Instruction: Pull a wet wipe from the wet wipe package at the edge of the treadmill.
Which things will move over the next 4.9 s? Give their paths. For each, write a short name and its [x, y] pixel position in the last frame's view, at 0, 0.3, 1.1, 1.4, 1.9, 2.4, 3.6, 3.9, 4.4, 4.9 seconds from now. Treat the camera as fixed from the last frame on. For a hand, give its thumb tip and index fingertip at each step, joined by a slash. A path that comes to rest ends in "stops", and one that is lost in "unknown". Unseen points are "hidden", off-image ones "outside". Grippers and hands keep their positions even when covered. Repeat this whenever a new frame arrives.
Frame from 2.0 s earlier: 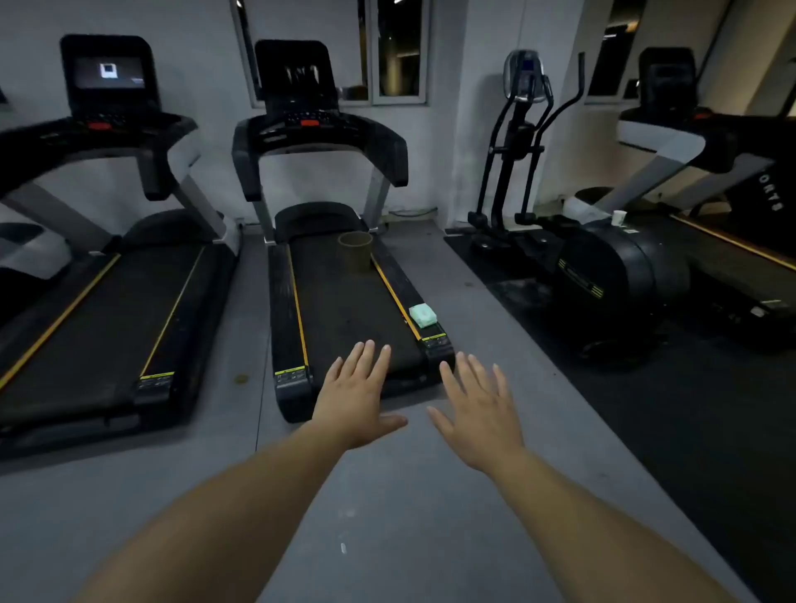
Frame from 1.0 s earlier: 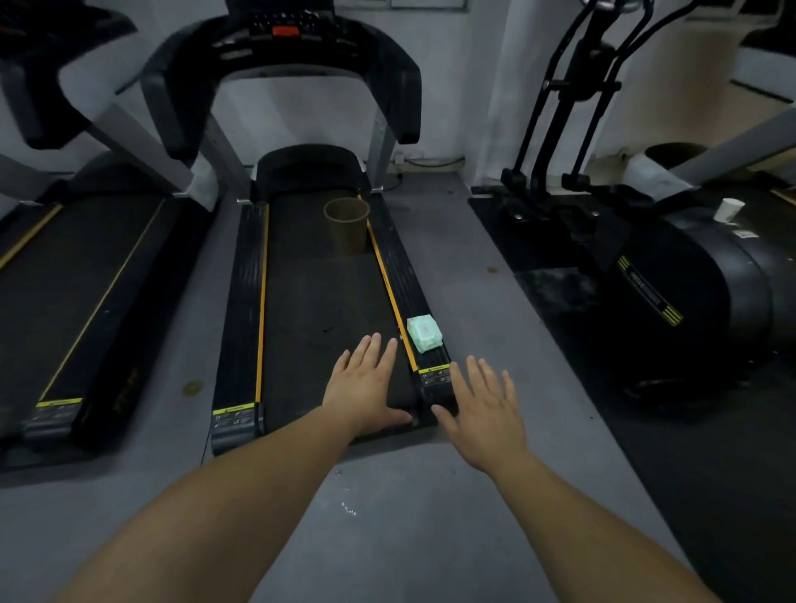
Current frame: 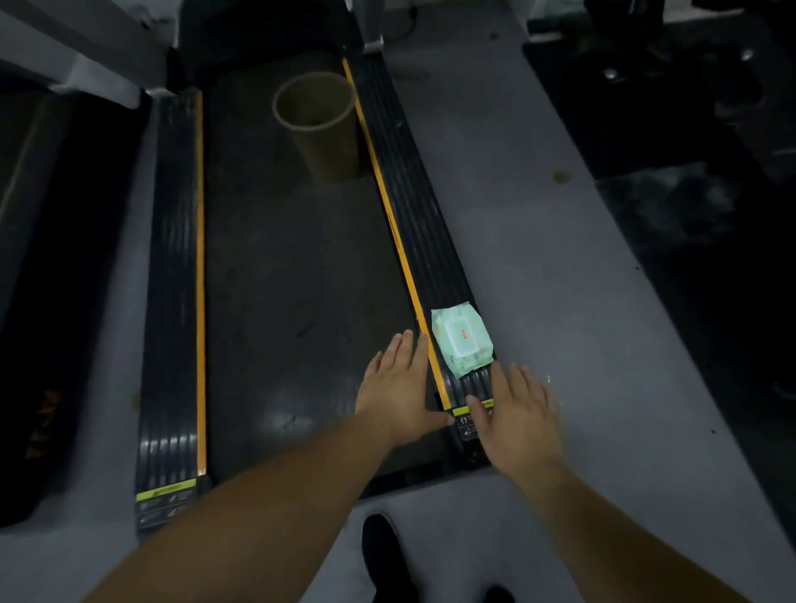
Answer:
green wet wipe package with flip lid: [463, 338] [463, 338] [458, 334] [461, 340] [458, 338] [454, 324] [457, 338] [461, 340] hidden hidden
left hand: [454, 413]/[421, 328] [457, 376]/[433, 315] [462, 360]/[443, 310] [463, 361]/[443, 311] [462, 360]/[443, 310] [462, 359]/[444, 311] stops
right hand: [474, 397]/[497, 371] [458, 361]/[478, 349] [463, 328]/[470, 338] [487, 332]/[490, 318] [462, 335]/[471, 344] [471, 363]/[465, 350] [465, 329]/[465, 336] [478, 320]/[475, 324] unknown

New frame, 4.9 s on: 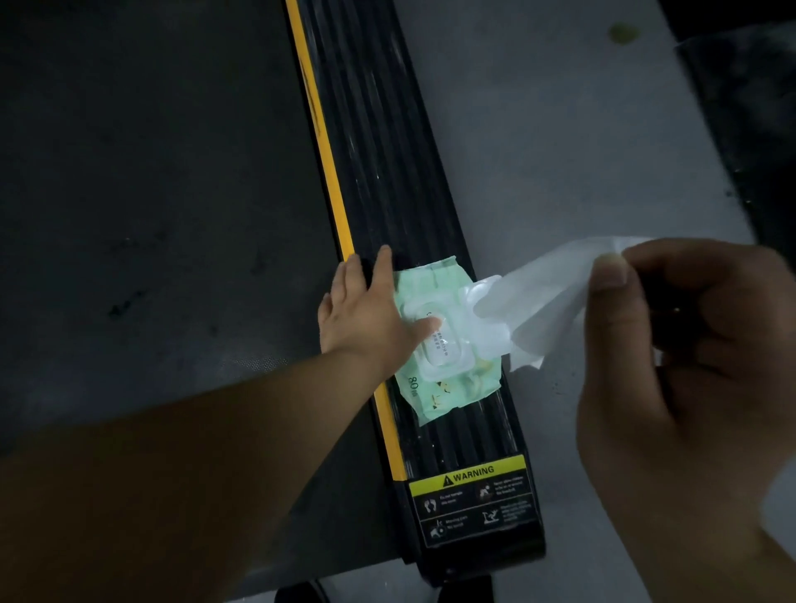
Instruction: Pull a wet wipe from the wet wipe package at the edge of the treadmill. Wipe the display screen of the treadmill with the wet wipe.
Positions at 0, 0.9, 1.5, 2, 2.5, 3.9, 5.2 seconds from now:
green wet wipe package with flip lid: hidden [452, 387] [413, 350] [429, 360] [429, 360] [429, 360] hidden
white wet wipe: hidden [459, 280] [364, 275] [419, 297] [429, 299] [368, 324] hidden

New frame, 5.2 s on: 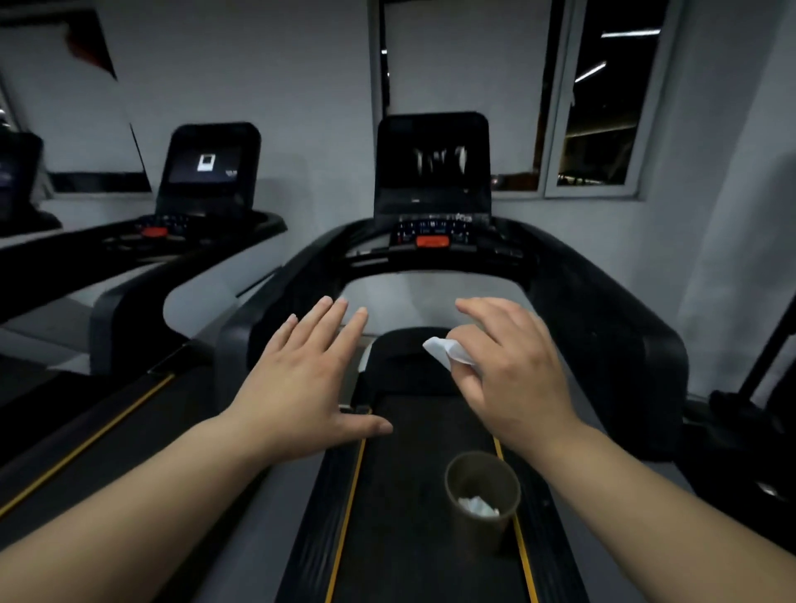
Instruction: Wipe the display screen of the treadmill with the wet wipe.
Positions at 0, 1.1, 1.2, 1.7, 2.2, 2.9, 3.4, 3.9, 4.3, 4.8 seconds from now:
white wet wipe: [448, 352] [401, 86] [397, 89] [412, 103] [422, 125] [403, 144] [388, 150] [389, 180] [394, 151] [394, 170]
left hand: [397, 422]/[362, 293] [369, 95]/[354, 38] [363, 98]/[352, 42] [383, 115]/[373, 76] [391, 126]/[384, 102] [384, 153]/[382, 132] [382, 166]/[381, 141] stops
right hand: [462, 353]/[461, 349] [410, 84]/[410, 83] [406, 87]/[405, 84] [417, 100]/[418, 100] [425, 122]/[425, 124] [405, 139]/[408, 143] [392, 157]/[390, 152] [392, 184]/[390, 181] [397, 158]/[394, 154] [398, 176]/[393, 170]

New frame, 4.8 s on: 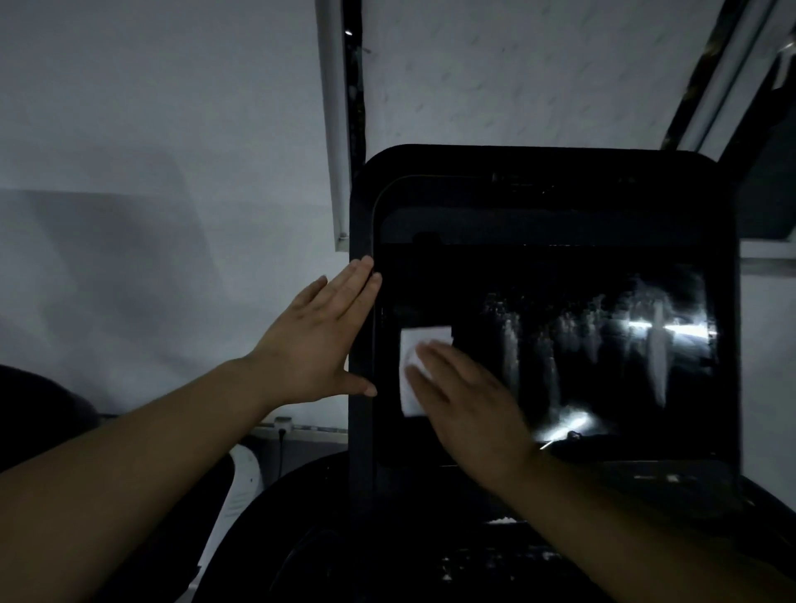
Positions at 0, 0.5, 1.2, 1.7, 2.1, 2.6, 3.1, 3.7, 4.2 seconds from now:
white wet wipe: [422, 364] [442, 320] [457, 374] [465, 355] [461, 280] [476, 413] [487, 306] [498, 375] [507, 311]
left hand: [381, 390]/[372, 270] [396, 396]/[397, 271] [386, 406]/[401, 283] [385, 414]/[402, 290] [395, 410]/[400, 287] [420, 407]/[410, 289] [398, 426]/[390, 305] [483, 397]/[461, 284] [483, 397]/[466, 283]
right hand: [438, 396]/[418, 368] [453, 352]/[439, 326] [471, 407]/[452, 378] [478, 392]/[461, 363] [475, 323]/[459, 294] [491, 450]/[469, 417] [500, 336]/[482, 317] [509, 409]/[494, 381] [515, 338]/[503, 319]

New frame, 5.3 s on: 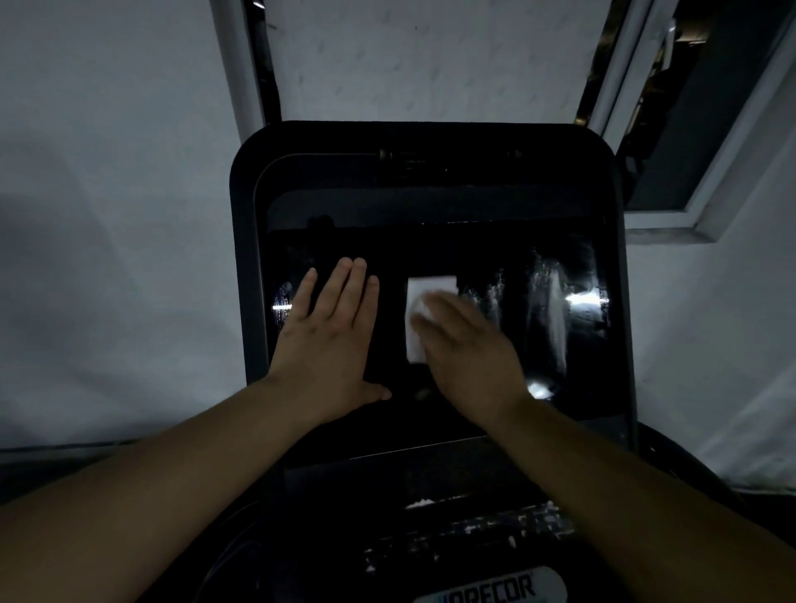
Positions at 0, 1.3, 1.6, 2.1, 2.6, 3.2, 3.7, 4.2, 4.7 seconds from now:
white wet wipe: [427, 313] [450, 307] [451, 250] [469, 364] [473, 320] [475, 316] [494, 388] [492, 244] [506, 368]
left hand: [398, 382]/[370, 266] [448, 367]/[421, 253] [449, 357]/[424, 247] [447, 360]/[422, 249] [469, 367]/[447, 257] [465, 365]/[446, 258] [477, 373]/[464, 262] [473, 376]/[462, 264] [487, 377]/[469, 263]
right hand: [436, 338]/[422, 318] [453, 341]/[445, 313] [458, 277]/[450, 261] [478, 390]/[467, 368] [480, 347]/[471, 325] [483, 346]/[474, 320] [505, 413]/[490, 389] [502, 279]/[489, 249] [519, 401]/[504, 371]

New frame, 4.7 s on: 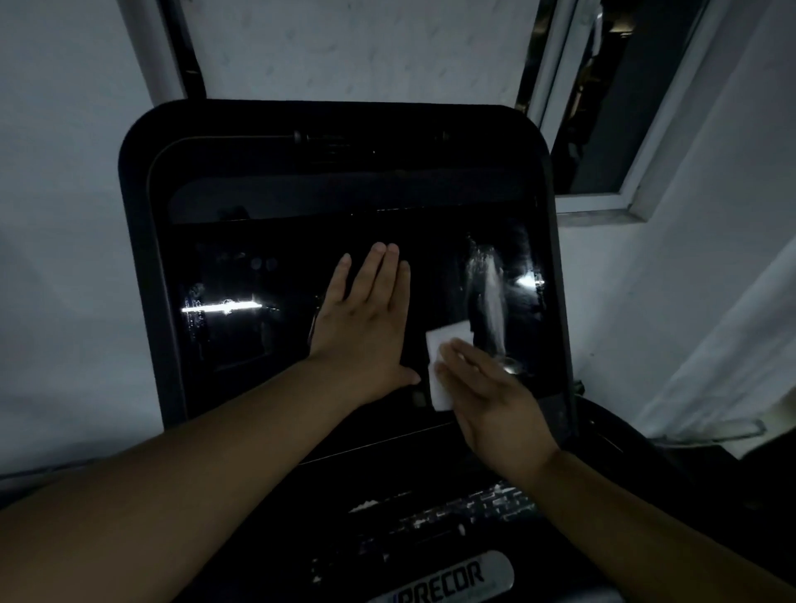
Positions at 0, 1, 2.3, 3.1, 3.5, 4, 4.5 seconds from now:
white wet wipe: [446, 358] [461, 242] [469, 249] [496, 365] [490, 302] [489, 223] [513, 365]
left hand: [425, 369]/[400, 253] [434, 369]/[421, 258] [450, 368]/[433, 259] [462, 370]/[447, 258] [467, 367]/[446, 259] [458, 366]/[445, 260] [473, 369]/[459, 262]
right hand: [460, 390]/[444, 361] [466, 269]/[454, 247] [479, 276]/[466, 255] [506, 398]/[492, 374] [496, 326]/[486, 307] [499, 248]/[487, 237] [527, 397]/[510, 368]

